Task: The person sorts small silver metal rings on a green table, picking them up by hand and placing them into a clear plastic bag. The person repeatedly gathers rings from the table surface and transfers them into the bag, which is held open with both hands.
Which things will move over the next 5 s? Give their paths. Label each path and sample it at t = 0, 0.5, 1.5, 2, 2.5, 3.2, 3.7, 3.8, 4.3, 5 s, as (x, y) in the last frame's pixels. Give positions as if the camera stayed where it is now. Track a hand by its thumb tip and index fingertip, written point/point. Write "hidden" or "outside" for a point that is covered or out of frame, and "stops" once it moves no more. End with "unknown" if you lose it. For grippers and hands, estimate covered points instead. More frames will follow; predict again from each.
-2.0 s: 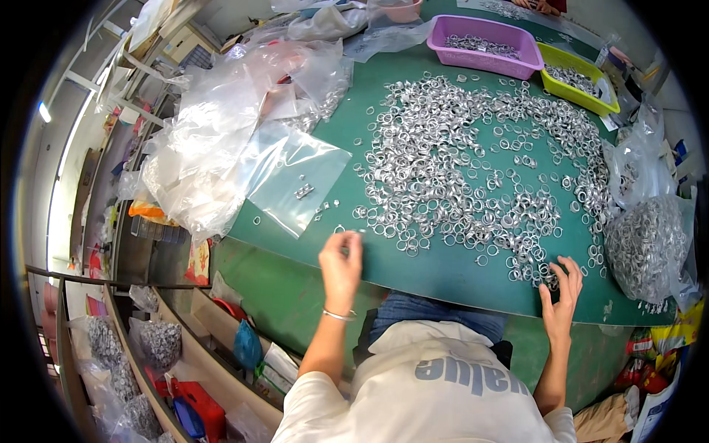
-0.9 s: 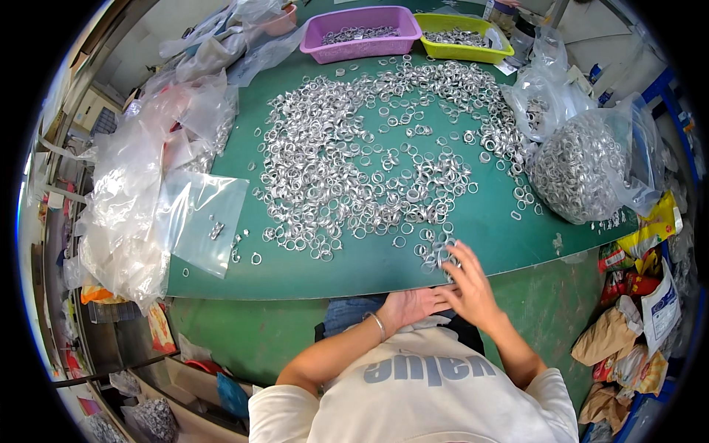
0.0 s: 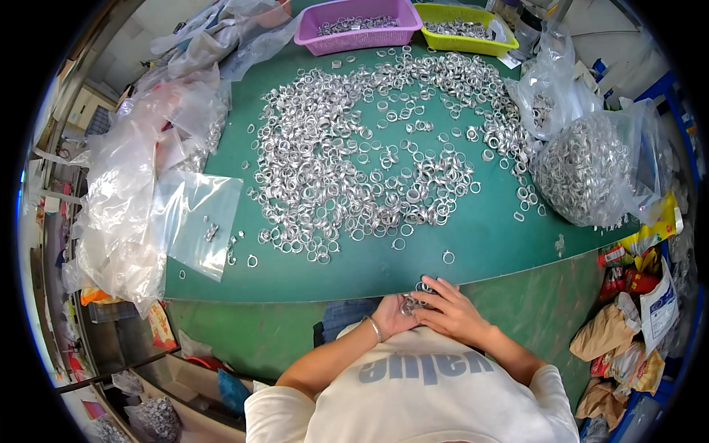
handful of silver rings: (414, 302) (423, 301) (635, 160) hidden hidden hidden hidden hidden hidden hidden
handful of silver rings: hidden hidden hidden hidden (429, 206) (456, 235) (457, 258) (455, 267) (433, 299) (434, 303)
left hand: (410, 281)/(428, 283) (418, 278)/(440, 280) (642, 133)/(647, 143) (506, 143)/(505, 108) (395, 236)/(400, 205) (452, 286)/(469, 293) (438, 272)/(464, 280) (434, 270)/(460, 275) (439, 275)/(460, 280) (435, 281)/(453, 286)
right hand: (425, 321)/(419, 311) (449, 273)/(444, 258) (477, 251)/(480, 241) (473, 244)/(481, 223) (438, 220)/(436, 182) (457, 254)/(460, 222) (452, 275)/(458, 250) (449, 283)/(454, 260) (437, 320)/(440, 309) (451, 268)/(455, 254)

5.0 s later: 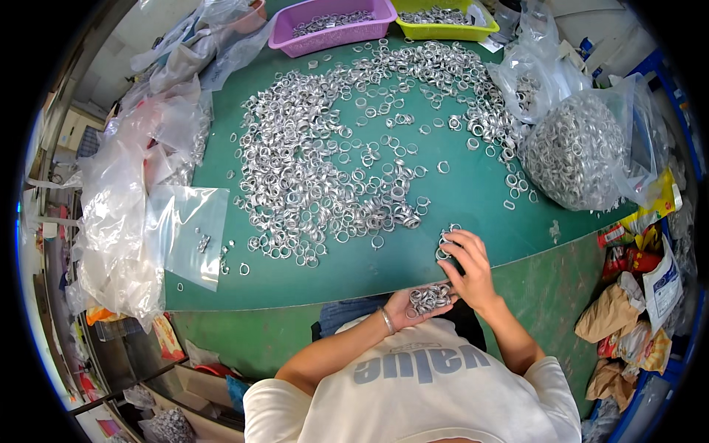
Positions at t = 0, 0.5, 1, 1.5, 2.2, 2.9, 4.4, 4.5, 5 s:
handful of silver rings: (429, 298) (440, 298) (638, 107) hidden hidden hidden hidden hidden hidden
left hand: (428, 276)/(447, 279) (444, 277)/(463, 274) (631, 68)/(635, 72) (650, 126)/(653, 123) (422, 201)/(420, 197) (423, 188)/(427, 181) (396, 197)/(399, 180) (396, 196)/(399, 179) (359, 198)/(359, 179)
right hand: (442, 263)/(444, 248) (477, 227)/(478, 219) (459, 229)/(470, 217) (467, 232)/(472, 213) (447, 233)/(455, 227) (466, 215)/(474, 228) (632, 170)/(633, 156) (649, 138)/(649, 128) (621, 136)/(627, 123)

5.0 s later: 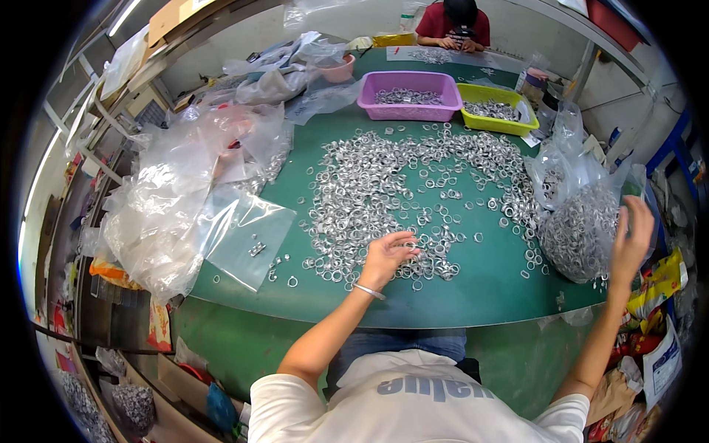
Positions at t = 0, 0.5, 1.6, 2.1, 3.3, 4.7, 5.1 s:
left hand: (410, 248)/(412, 233) (391, 238)/(395, 226) (417, 190)/(405, 169) (450, 247)/(459, 217) (424, 267)/(428, 254) (444, 291)/(454, 261) (427, 267)/(436, 251)
right hand: (618, 213)/(624, 202) (458, 247)/(457, 224) (413, 177)/(414, 165) (459, 230)/(461, 217) (481, 228)/(479, 216) (616, 279)/(617, 280) (626, 267)/(629, 268)

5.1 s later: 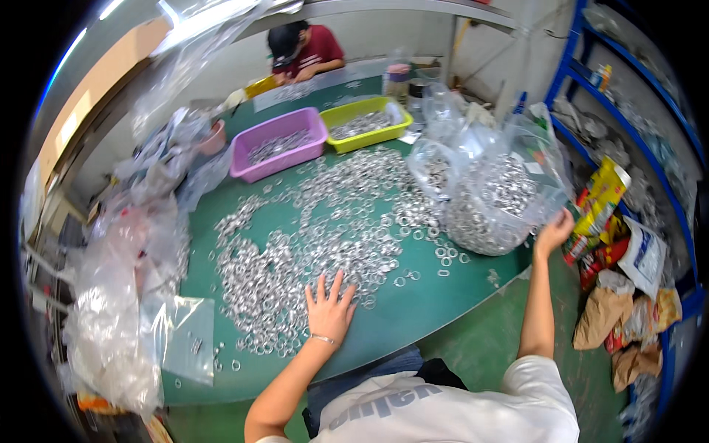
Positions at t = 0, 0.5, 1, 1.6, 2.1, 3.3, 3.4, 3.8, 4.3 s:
handful of silver rings: hidden hidden hidden (379, 278) (381, 304) (377, 328) (381, 335) (378, 368) (376, 373)
left hand: (348, 304)/(349, 287) (303, 275)/(302, 257) (368, 315)/(374, 300) (379, 314)/(379, 291) (379, 329)/(375, 305) (381, 344)/(410, 342) (377, 345)/(405, 340) (372, 351)/(391, 348) (370, 356)/(390, 357)
right hand: (554, 212)/(558, 210) (386, 268)/(380, 249) (393, 255)/(387, 244) (398, 255)/(389, 241) (393, 296)/(382, 281) (400, 350)/(390, 324) (401, 359)/(391, 335) (391, 382)/(378, 362) (386, 378)/(377, 369)

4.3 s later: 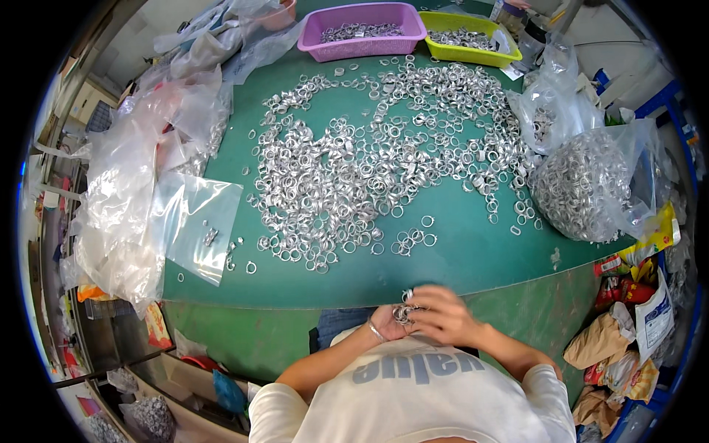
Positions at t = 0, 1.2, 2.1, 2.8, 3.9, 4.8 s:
clear plastic bag full of silver rings: (587, 184) (587, 184) (587, 184) (575, 168) (582, 182) (582, 182)
handful of silver rings: (404, 313) (401, 325) (649, 207) hidden hidden hidden
left hand: (400, 290)/(421, 298) (415, 306)/(425, 312) (661, 196)/(654, 198) (599, 95)/(583, 99) (610, 144)/(591, 127) (223, 242)/(191, 237)
right hand: (416, 326)/(412, 314) (417, 344)/(409, 336) (510, 284)/(534, 266) (648, 178)/(650, 165) (652, 221)/(663, 221) (373, 281)/(363, 264)

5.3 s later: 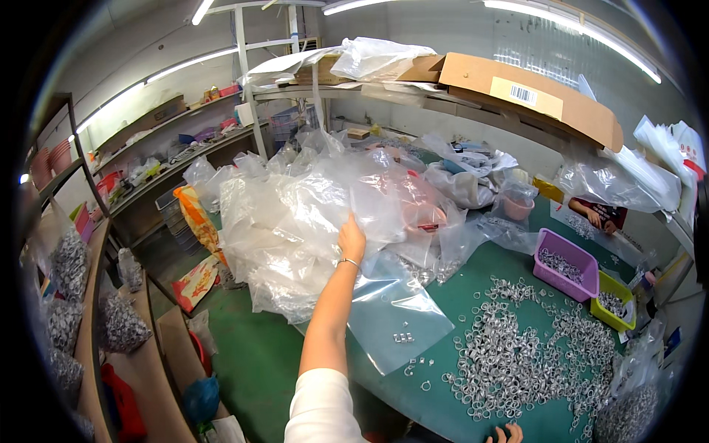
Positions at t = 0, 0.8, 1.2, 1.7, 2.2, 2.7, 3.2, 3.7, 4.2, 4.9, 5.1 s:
large empty clear plastic bag: (338, 202) (327, 215) (326, 216) (381, 190) (404, 252) (456, 345) (501, 359) (508, 366) (504, 352) (573, 290) (500, 372)
left hand: (363, 229)/(348, 212) (283, 185)/(262, 172) (311, 214)/(288, 213) (412, 189)/(410, 177) (384, 305)/(387, 305) (428, 438)/(436, 430) (427, 290)/(440, 291) (415, 297)/(424, 302) (402, 290)/(415, 298) (417, 283)/(422, 243) (444, 290)/(468, 279)
right hand: (491, 439)/(500, 428) (493, 441)/(499, 431) (493, 441)/(500, 429) (492, 441)/(498, 428) (487, 432)/(498, 419) (517, 350)/(516, 325) (568, 364)/(558, 345) (620, 315)/(612, 306) (619, 300)/(608, 316) unknown

